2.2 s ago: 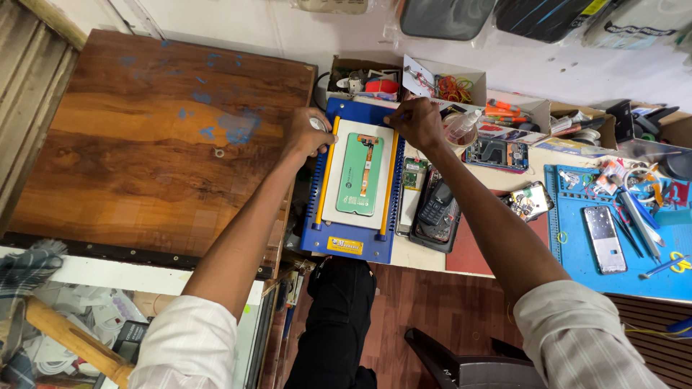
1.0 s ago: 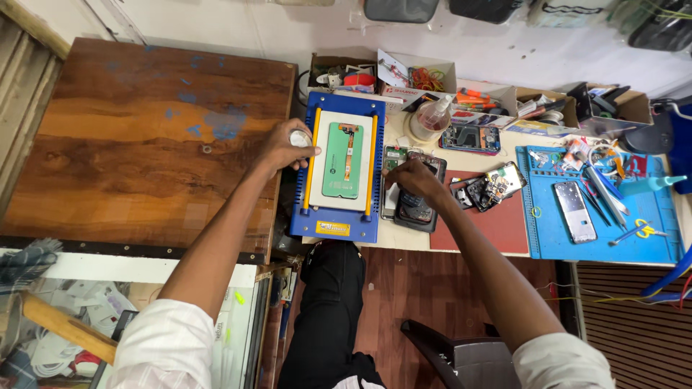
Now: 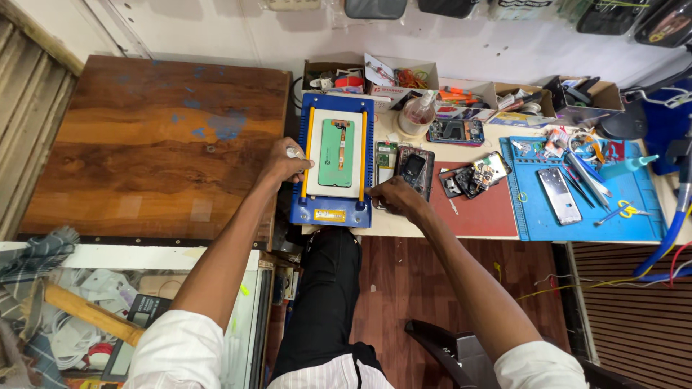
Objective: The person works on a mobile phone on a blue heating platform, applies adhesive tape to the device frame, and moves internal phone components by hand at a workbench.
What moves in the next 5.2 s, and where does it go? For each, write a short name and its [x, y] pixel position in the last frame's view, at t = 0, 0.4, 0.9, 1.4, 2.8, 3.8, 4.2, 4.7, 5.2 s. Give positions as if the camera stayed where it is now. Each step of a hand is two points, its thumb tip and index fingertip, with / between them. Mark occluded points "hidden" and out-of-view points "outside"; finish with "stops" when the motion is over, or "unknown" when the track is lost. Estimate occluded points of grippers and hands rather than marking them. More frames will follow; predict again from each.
small round white spool: [293, 153] [285, 168] [277, 185] [279, 177] [282, 214] [263, 179] [254, 206] [207, 214] [207, 208]
left hand: [313, 164]/[301, 154] [304, 177]/[295, 168] [297, 191]/[287, 185] [303, 175]/[292, 176] [293, 210]/[290, 204] [270, 175]/[268, 173] [262, 206]/[253, 198] [217, 224]/[200, 211] [215, 219]/[201, 206]
right hand: [368, 190]/[376, 202] [361, 180]/[368, 195] [355, 175]/[359, 187] [362, 192]/[372, 193] [371, 235]/[378, 235] [439, 190]/[430, 172] [411, 155]/[404, 158] [369, 181]/[372, 193] [367, 188]/[370, 198]

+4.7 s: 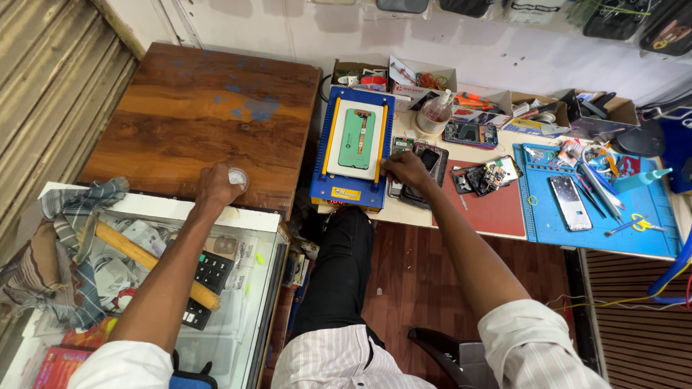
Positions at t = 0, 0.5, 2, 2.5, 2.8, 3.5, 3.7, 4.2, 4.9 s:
small round white spool: [236, 178] [236, 172] [296, 147] [298, 155] [290, 161] [260, 176] [250, 178] [239, 184] [255, 172]
left hand: [243, 188]/[230, 175] [242, 182]/[231, 170] [297, 159]/[289, 143] [299, 165]/[292, 151] [291, 169]/[282, 157] [264, 185]/[253, 174] [253, 190]/[244, 178] [243, 191]/[231, 179] [255, 182]/[247, 171]
right hand: [384, 162]/[386, 174] [382, 169]/[384, 180] [402, 217]/[406, 234] [406, 213]/[410, 229] [399, 206]/[404, 221] [386, 180]/[390, 191] [386, 174]/[386, 182] [379, 165]/[382, 174] [387, 186]/[387, 198]

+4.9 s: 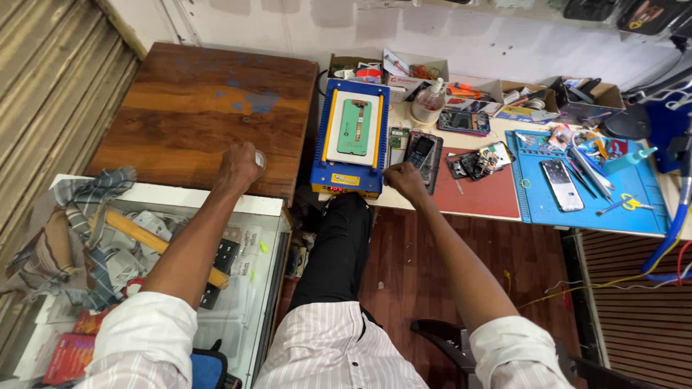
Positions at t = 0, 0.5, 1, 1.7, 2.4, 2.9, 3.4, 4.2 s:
small round white spool: [257, 160] [285, 150] [298, 147] [266, 164] [256, 167] [256, 164] stops
left hand: [258, 170]/[250, 159] [287, 160]/[279, 150] [298, 155]/[292, 143] [269, 173]/[259, 165] [258, 176]/[248, 165] stops
right hand: [386, 170]/[387, 182] [398, 192]/[402, 207] [406, 207]/[409, 222] [446, 163]/[443, 157] [415, 153]/[423, 147] [408, 172]/[410, 182] [435, 136]/[433, 134] [434, 133]/[422, 117]

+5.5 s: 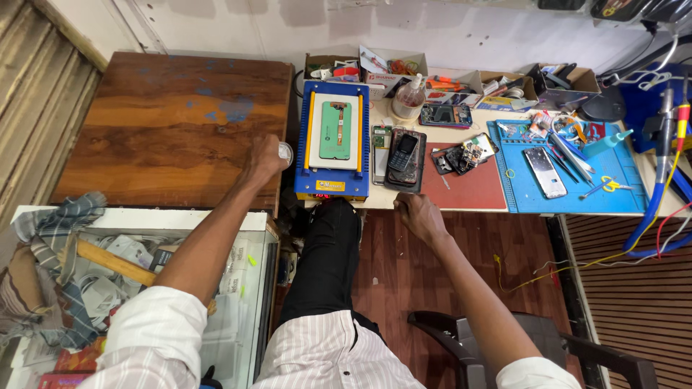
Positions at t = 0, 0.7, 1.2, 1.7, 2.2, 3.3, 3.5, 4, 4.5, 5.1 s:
small round white spool: [283, 153] [263, 175] [241, 187] [243, 185] [276, 165] [242, 186] [240, 191] [237, 187] [260, 169] [288, 150]
left hand: [281, 164]/[278, 159] [264, 185]/[256, 175] [244, 193]/[233, 185] [248, 191]/[235, 184] [277, 176]/[270, 161] [247, 197]/[233, 186] [244, 199]/[229, 189] [244, 196]/[230, 185] [264, 177]/[252, 167] [290, 161]/[282, 148]
right hand: [397, 201]/[401, 201] [383, 184]/[381, 185] [366, 167]/[368, 164] [361, 175]/[366, 169] [390, 200]/[392, 201] [424, 123]/[416, 112] [422, 113]/[413, 101] [374, 149]/[376, 135] [388, 175]/[390, 175] [410, 190]/[413, 184]

